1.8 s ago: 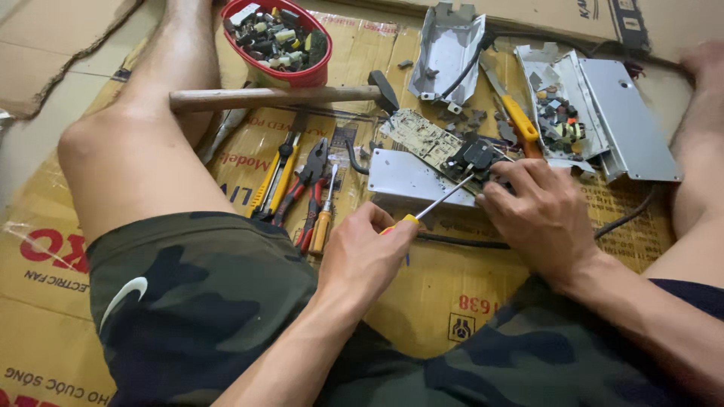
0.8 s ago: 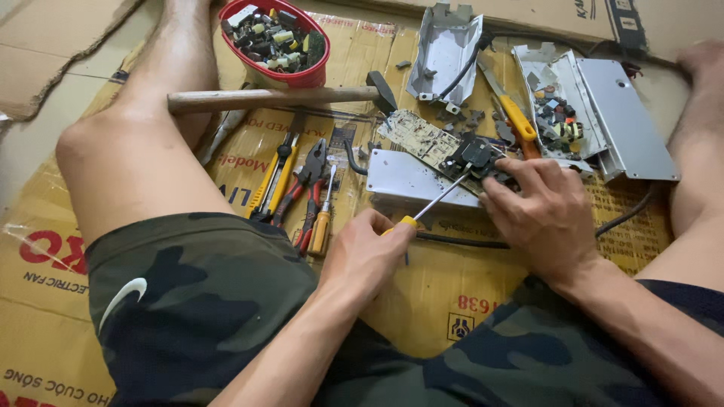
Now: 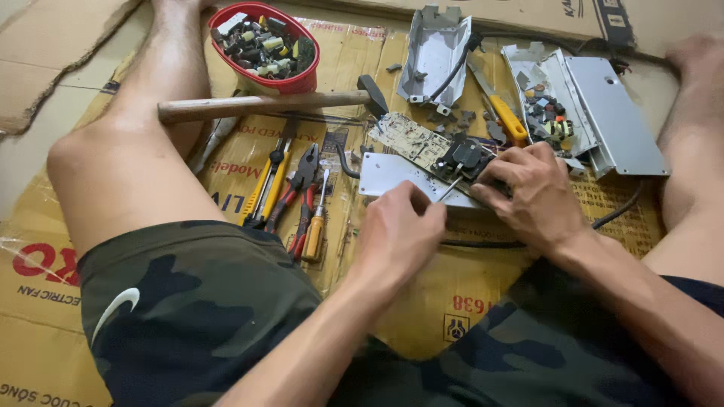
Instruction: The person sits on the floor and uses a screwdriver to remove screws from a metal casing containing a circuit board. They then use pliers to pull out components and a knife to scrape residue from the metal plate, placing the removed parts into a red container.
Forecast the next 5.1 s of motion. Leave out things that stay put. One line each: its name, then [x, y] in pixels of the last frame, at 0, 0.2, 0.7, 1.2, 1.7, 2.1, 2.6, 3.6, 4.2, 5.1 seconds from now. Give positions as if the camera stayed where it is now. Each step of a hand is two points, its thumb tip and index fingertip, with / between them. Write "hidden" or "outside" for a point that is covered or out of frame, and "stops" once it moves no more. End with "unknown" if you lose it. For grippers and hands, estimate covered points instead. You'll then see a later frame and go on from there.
yellow and red screwdriver: [434, 203] [445, 205] [418, 260] [418, 260] [436, 219] [449, 223] [451, 223] [471, 215] [465, 229] [450, 223]
left hand: [443, 211]/[430, 216] [446, 187]/[439, 197] [338, 142]/[368, 158] [398, 203]/[396, 224] [434, 234]/[425, 243] [455, 232]/[438, 238] [457, 232]/[438, 240] [478, 221]/[458, 249] [465, 205]/[475, 236] [455, 205]/[464, 226]
right hand: [481, 184]/[486, 184] [481, 181]/[490, 185] [456, 156]/[466, 153] [519, 170]/[522, 163] [523, 170]/[507, 163] [519, 170]/[506, 165] stops

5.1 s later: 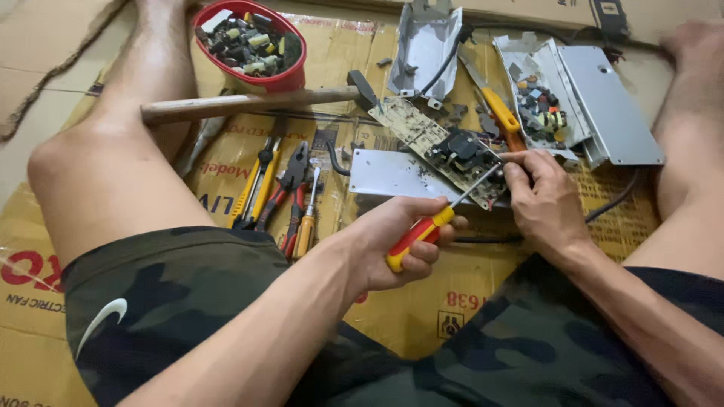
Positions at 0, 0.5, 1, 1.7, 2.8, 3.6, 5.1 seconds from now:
yellow and red screwdriver: [439, 219] [448, 206] [425, 211] [431, 215] [418, 219] [424, 211] [422, 213]
left hand: [444, 201]/[453, 222] [448, 213]/[435, 237] [429, 229]/[408, 225] [433, 223]/[423, 254] [422, 214]/[402, 236] [417, 218]/[405, 243] [423, 238]/[397, 213]

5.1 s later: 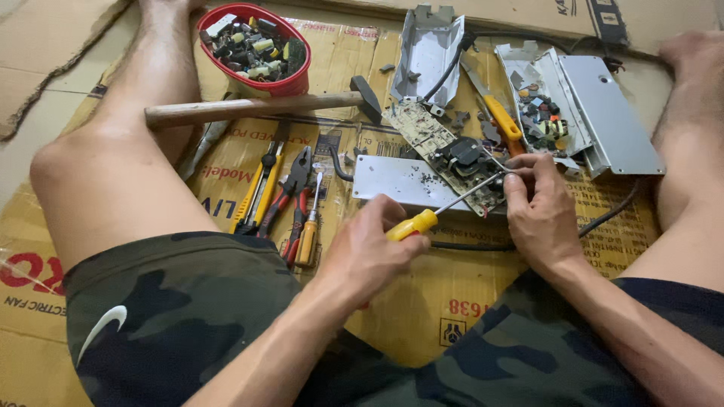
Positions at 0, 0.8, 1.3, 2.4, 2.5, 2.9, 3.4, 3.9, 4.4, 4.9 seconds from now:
yellow and red screwdriver: [427, 220] [421, 219] [421, 215] [376, 196] [376, 202] [409, 194] [421, 267] stops
circuit board: [452, 155] [450, 155] [452, 155] [445, 153] [444, 154] [447, 153] [481, 153] [482, 143] [469, 156] [477, 142]
left hand: [427, 245]/[400, 220] [402, 206]/[407, 249] [415, 211]/[406, 234] [380, 203]/[357, 201] [380, 213]/[364, 215] [406, 168]/[390, 158] [429, 161]/[430, 152] [431, 179]/[419, 171] [421, 188]/[426, 145] [400, 161]/[434, 145]
right hand: [512, 177]/[510, 165] [510, 178]/[505, 170] [513, 178]/[506, 166] [455, 188]/[495, 150] [457, 191]/[498, 148] [474, 193]/[491, 142] [475, 185]/[503, 140] [534, 181]/[519, 191] [569, 194]/[510, 186] [541, 192]/[509, 170]

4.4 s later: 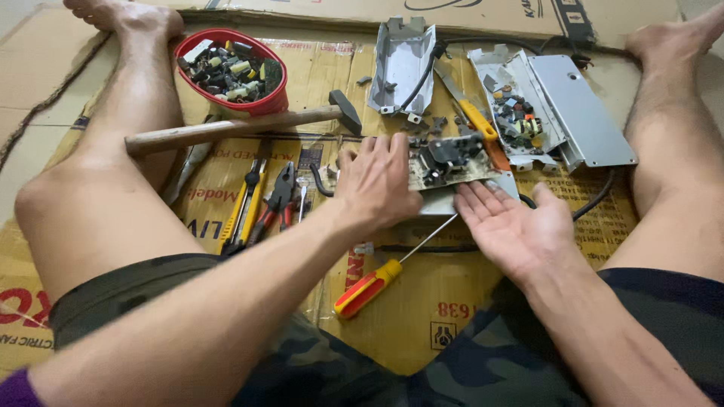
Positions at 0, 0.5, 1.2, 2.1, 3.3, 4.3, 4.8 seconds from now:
circuit board: [436, 162] [438, 149] [378, 177] [378, 177] [378, 177] [466, 181] [403, 175]
red and black pliers: [278, 203] [278, 203] [278, 203] [278, 203] [278, 203] [291, 184] [302, 182]
left hand: [401, 194]/[402, 152] [377, 170]/[408, 152] [461, 197]/[470, 202] [450, 197]/[450, 188] [263, 65]/[278, 86] [280, 211]/[284, 217] [302, 209]/[302, 201]
right hand: [544, 190]/[489, 186] [517, 189]/[486, 170] [537, 158]/[449, 162] [496, 148]/[403, 182] [509, 182]/[512, 174] [499, 189]/[497, 191] [405, 228]/[397, 238]

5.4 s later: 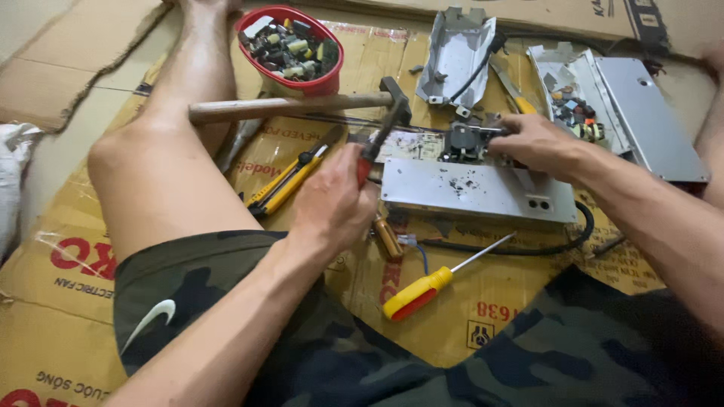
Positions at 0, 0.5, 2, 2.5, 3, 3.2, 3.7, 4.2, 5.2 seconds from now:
circuit board: [452, 145] [468, 157] [454, 167] [455, 170] [455, 165] [456, 168] [456, 188] [461, 172] [468, 175]
red and black pliers: [369, 156] [400, 177] [439, 230] [409, 212] [405, 204] [379, 177] [340, 167] [344, 170] [331, 182]
small orange-handled screwdriver: [384, 232] [384, 232] [384, 232] [384, 232] [384, 232] [384, 232] [384, 232] [384, 232] [368, 213]
left hand: [365, 188]/[368, 167] [384, 206]/[384, 184] [419, 246]/[402, 242] [402, 238]/[383, 224] [375, 223]/[390, 198] [359, 215]/[361, 186] [345, 195]/[340, 190] [348, 197]/[332, 174] [367, 218]/[358, 229]
right hand: [486, 156]/[491, 146] [512, 160]/[521, 184] [470, 145]/[461, 131] [513, 120]/[500, 122] [468, 186]/[458, 196] [475, 159]/[461, 172] [324, 15]/[334, 20] [453, 156]/[463, 151] [475, 154]/[487, 165]

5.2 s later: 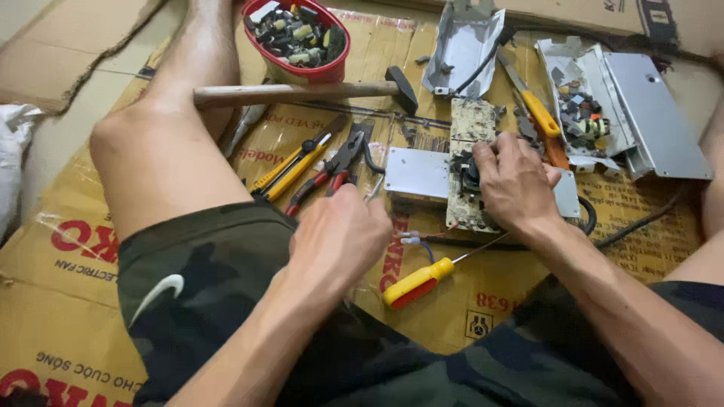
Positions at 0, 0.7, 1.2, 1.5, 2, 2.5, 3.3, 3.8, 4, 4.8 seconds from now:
small orange-handled screwdriver: [372, 194] [441, 178] [436, 166] [432, 169] [437, 163] [433, 166] [442, 166] [442, 179] [442, 183] [433, 169]
left hand: [369, 206]/[360, 217] [436, 192]/[421, 187] [429, 173]/[423, 177] [426, 167]/[428, 172] [432, 157]/[431, 166] [426, 163]/[420, 167] [436, 159]/[440, 164] [429, 198]/[440, 201] [439, 204]/[444, 200] [419, 179]/[426, 175]
right hand: [480, 145]/[491, 158] [465, 146]/[481, 165] [465, 146]/[481, 164] [465, 147]/[480, 167] [465, 147]/[478, 165] [464, 148]/[479, 163] [462, 146]/[476, 165] [463, 146]/[481, 166] [463, 148]/[481, 167] [471, 145]/[487, 165]

